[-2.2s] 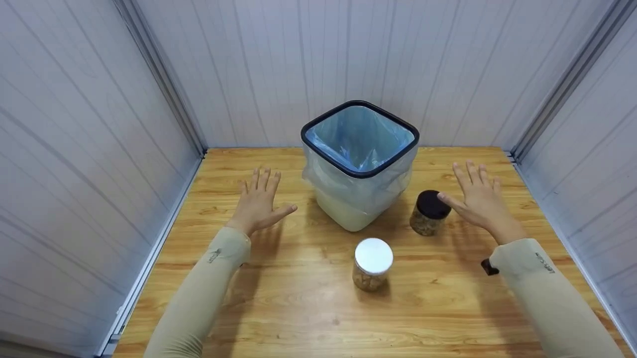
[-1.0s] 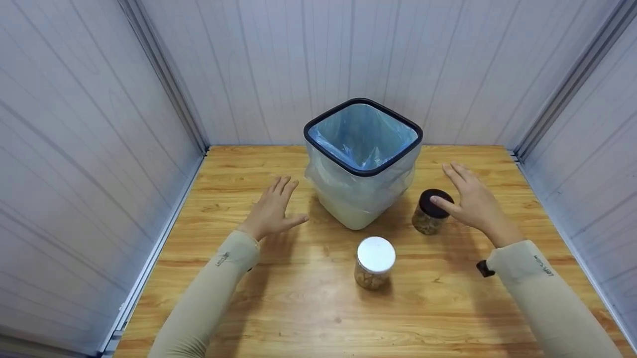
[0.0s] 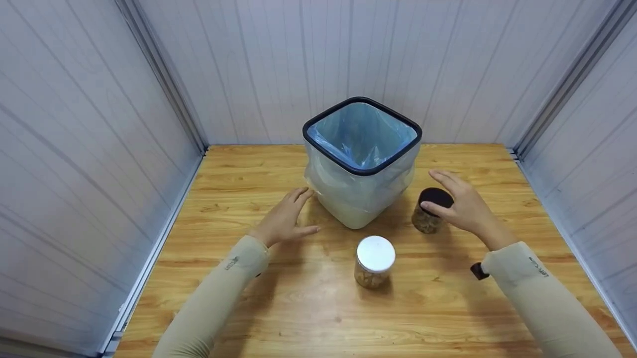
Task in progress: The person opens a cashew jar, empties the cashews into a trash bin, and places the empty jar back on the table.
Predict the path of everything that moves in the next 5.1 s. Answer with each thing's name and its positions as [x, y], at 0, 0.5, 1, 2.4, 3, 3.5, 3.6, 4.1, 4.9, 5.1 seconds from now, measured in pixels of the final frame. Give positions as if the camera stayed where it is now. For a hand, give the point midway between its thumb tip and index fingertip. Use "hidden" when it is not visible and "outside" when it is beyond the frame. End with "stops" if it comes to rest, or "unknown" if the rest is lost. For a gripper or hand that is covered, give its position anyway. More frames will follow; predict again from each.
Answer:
clear cashew jar: [372, 271] [372, 271] [372, 271] [372, 271] [372, 271] [371, 272] [369, 271] [363, 260] [355, 247] [355, 246]
white jar lid: [375, 253] [375, 253] [375, 253] [375, 253] [375, 253] [375, 254] [375, 253] [376, 246] [375, 239] [375, 239]
left hand: [314, 207] [320, 213] [325, 217] [328, 230] [331, 233] [335, 233] [335, 234] [342, 236] [350, 239] [352, 241]
right hand: [424, 185] [414, 193] [405, 200] [369, 240] [365, 256] [365, 257] [364, 255] [366, 246] [365, 239] [365, 238]

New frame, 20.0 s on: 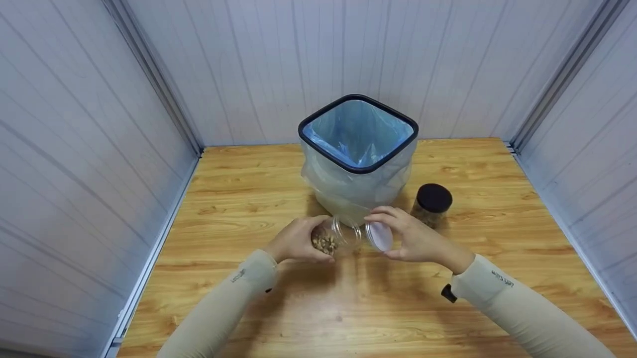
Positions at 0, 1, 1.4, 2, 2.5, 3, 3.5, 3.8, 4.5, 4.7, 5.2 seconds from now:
clear cashew jar: [335, 237] [326, 233] [323, 231] [320, 227] [317, 226] [314, 222] [313, 219] [312, 217] [307, 213] [305, 211] [303, 208]
white jar lid: [379, 236] [387, 240] [389, 244] [392, 248] stops
left hand: [330, 239] [321, 235] [320, 235] [318, 233] [315, 230] [312, 227] [310, 223] [311, 221] [306, 216] [304, 216] [302, 212]
right hand: [371, 236] [377, 240] [380, 243] [384, 247] [385, 250] [386, 253] [387, 253] [384, 249] [397, 219] [402, 212] [411, 193]

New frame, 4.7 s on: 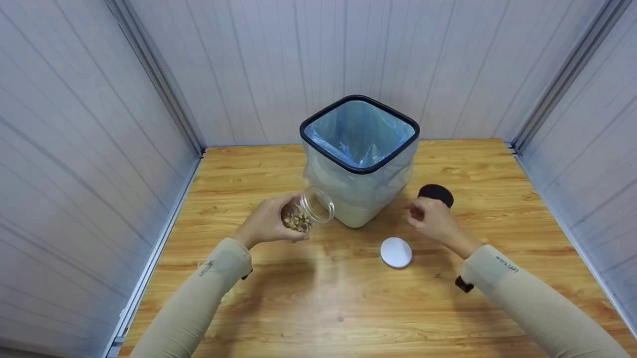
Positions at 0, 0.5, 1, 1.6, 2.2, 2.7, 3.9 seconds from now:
clear cashew jar: [307, 211] [304, 208] [304, 204] [304, 203] [304, 203] [306, 203] [304, 197]
left hand: [305, 216] [303, 213] [301, 210] [302, 207] stops
right hand: [403, 212] [412, 194] [418, 178] [421, 156] [419, 135] [415, 123] [401, 113]

